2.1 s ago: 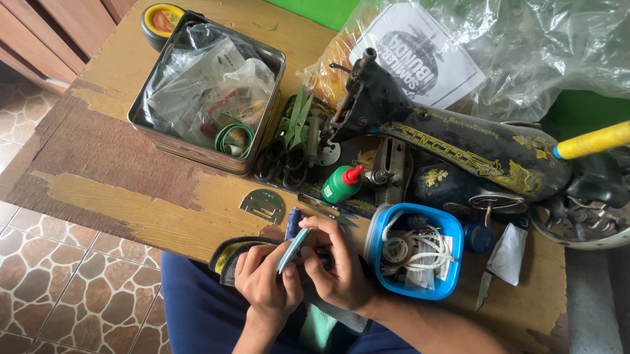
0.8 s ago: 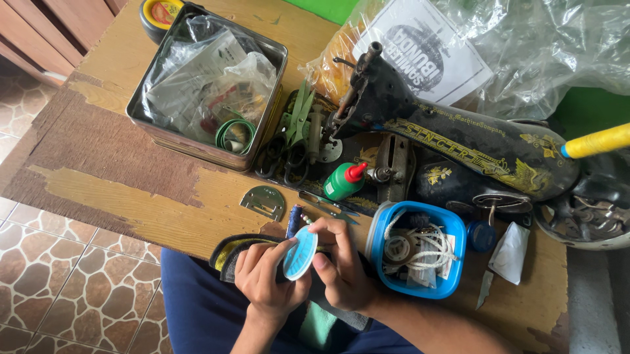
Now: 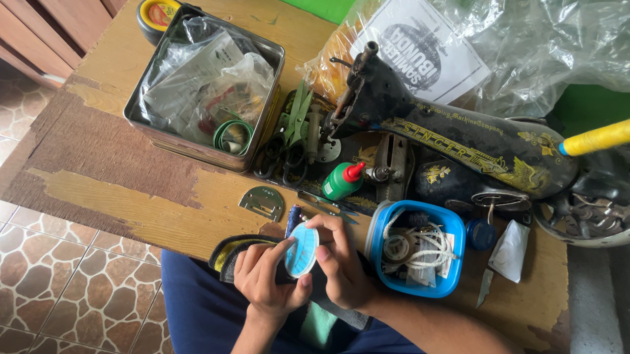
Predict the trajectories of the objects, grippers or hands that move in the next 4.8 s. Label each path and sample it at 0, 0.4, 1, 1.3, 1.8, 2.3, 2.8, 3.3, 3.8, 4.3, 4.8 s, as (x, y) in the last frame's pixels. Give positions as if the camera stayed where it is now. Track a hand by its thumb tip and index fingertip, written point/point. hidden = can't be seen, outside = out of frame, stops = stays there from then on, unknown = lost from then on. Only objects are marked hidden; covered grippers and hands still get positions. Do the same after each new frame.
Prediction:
round blue and white needle case: (301, 250) (299, 254) (303, 253) (301, 258) (297, 244) (292, 235) (274, 226) (285, 229) (280, 238) (289, 240) (300, 237)
left hand: (312, 267)/(288, 238) (311, 267)/(287, 240) (316, 271)/(289, 241) (316, 279)/(287, 247) (311, 262)/(279, 243) (299, 255)/(259, 236) (283, 246)/(242, 224) (292, 250)/(249, 226) (297, 248)/(245, 226) (304, 250)/(263, 222) (312, 246)/(275, 221)
right hand: (318, 249)/(309, 226) (312, 250)/(304, 226) (318, 253)/(309, 226) (314, 259)/(305, 230) (328, 246)/(316, 227) (318, 244)/(318, 218) (299, 233)/(296, 205) (311, 243)/(316, 213) (303, 250)/(307, 229) (304, 256)/(311, 233) (308, 249)/(311, 214)

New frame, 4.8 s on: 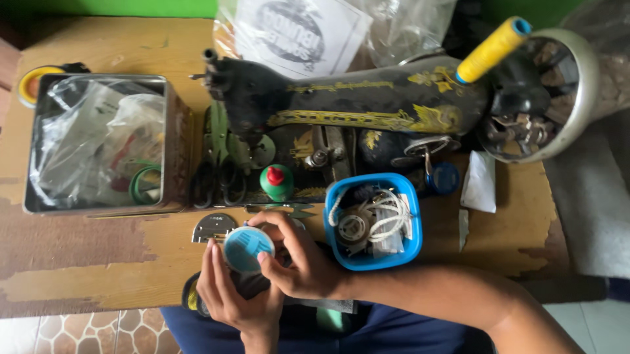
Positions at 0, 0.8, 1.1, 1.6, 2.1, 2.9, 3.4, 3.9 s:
round blue and white needle case: (248, 250) (250, 254) (248, 259) (244, 255) (245, 261) stops
left hand: (266, 252)/(214, 246) (268, 255)/(224, 253) (270, 256)/(222, 255) (266, 256)/(218, 258) (267, 258)/(218, 259) (262, 260)/(219, 260) (263, 261)/(224, 259) (268, 262)/(225, 259)
right hand: (259, 258)/(252, 223) (262, 263)/(245, 228) (259, 265)/(241, 236) (255, 263)/(239, 232) (255, 266)/(235, 238) (254, 269)/(233, 239) stops

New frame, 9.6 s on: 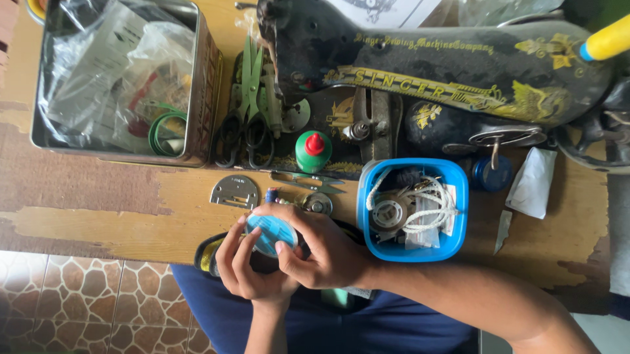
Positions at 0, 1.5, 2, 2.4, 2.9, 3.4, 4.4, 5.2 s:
round blue and white needle case: (271, 234) (278, 219) (272, 223) (269, 228) (270, 228) (264, 237) (262, 232) (249, 227)
left hand: (299, 240)/(251, 230) (292, 229)/(246, 217) (289, 235)/(236, 232) (286, 240)/(232, 240) (287, 240)/(238, 225) (291, 242)/(239, 249) (288, 235)/(226, 226) (282, 234)/(220, 229)
right hand: (280, 248)/(258, 208) (284, 236)/(293, 173) (286, 236)/(280, 190) (285, 237)/(276, 198) (285, 246)/(280, 199) (279, 256)/(267, 223) (281, 248)/(267, 222) (281, 242)/(253, 225)

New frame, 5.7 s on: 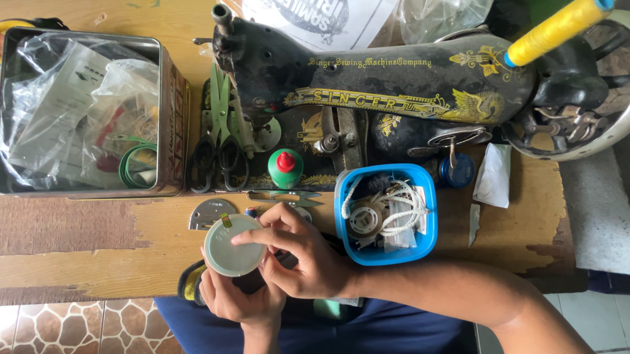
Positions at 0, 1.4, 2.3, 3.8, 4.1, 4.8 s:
round blue and white needle case: (235, 245) (240, 259) (240, 262) (239, 276) (238, 276) (245, 267)
left hand: (266, 250)/(209, 247) (265, 252)/(233, 250) (264, 254)/(235, 251) (259, 269)/(245, 265) stops
right hand: (262, 260)/(238, 241) (259, 270)/(241, 251) (258, 270)/(241, 254) (262, 269)/(243, 263) (263, 268)/(244, 263) (269, 257)/(248, 254)

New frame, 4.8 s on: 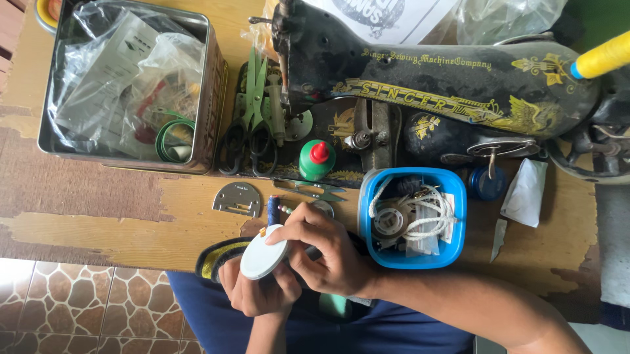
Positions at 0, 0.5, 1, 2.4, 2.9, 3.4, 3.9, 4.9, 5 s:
left hand: (278, 256)/(260, 247) (276, 256)/(258, 250) (273, 256)/(263, 251) (277, 259)/(242, 267) stops

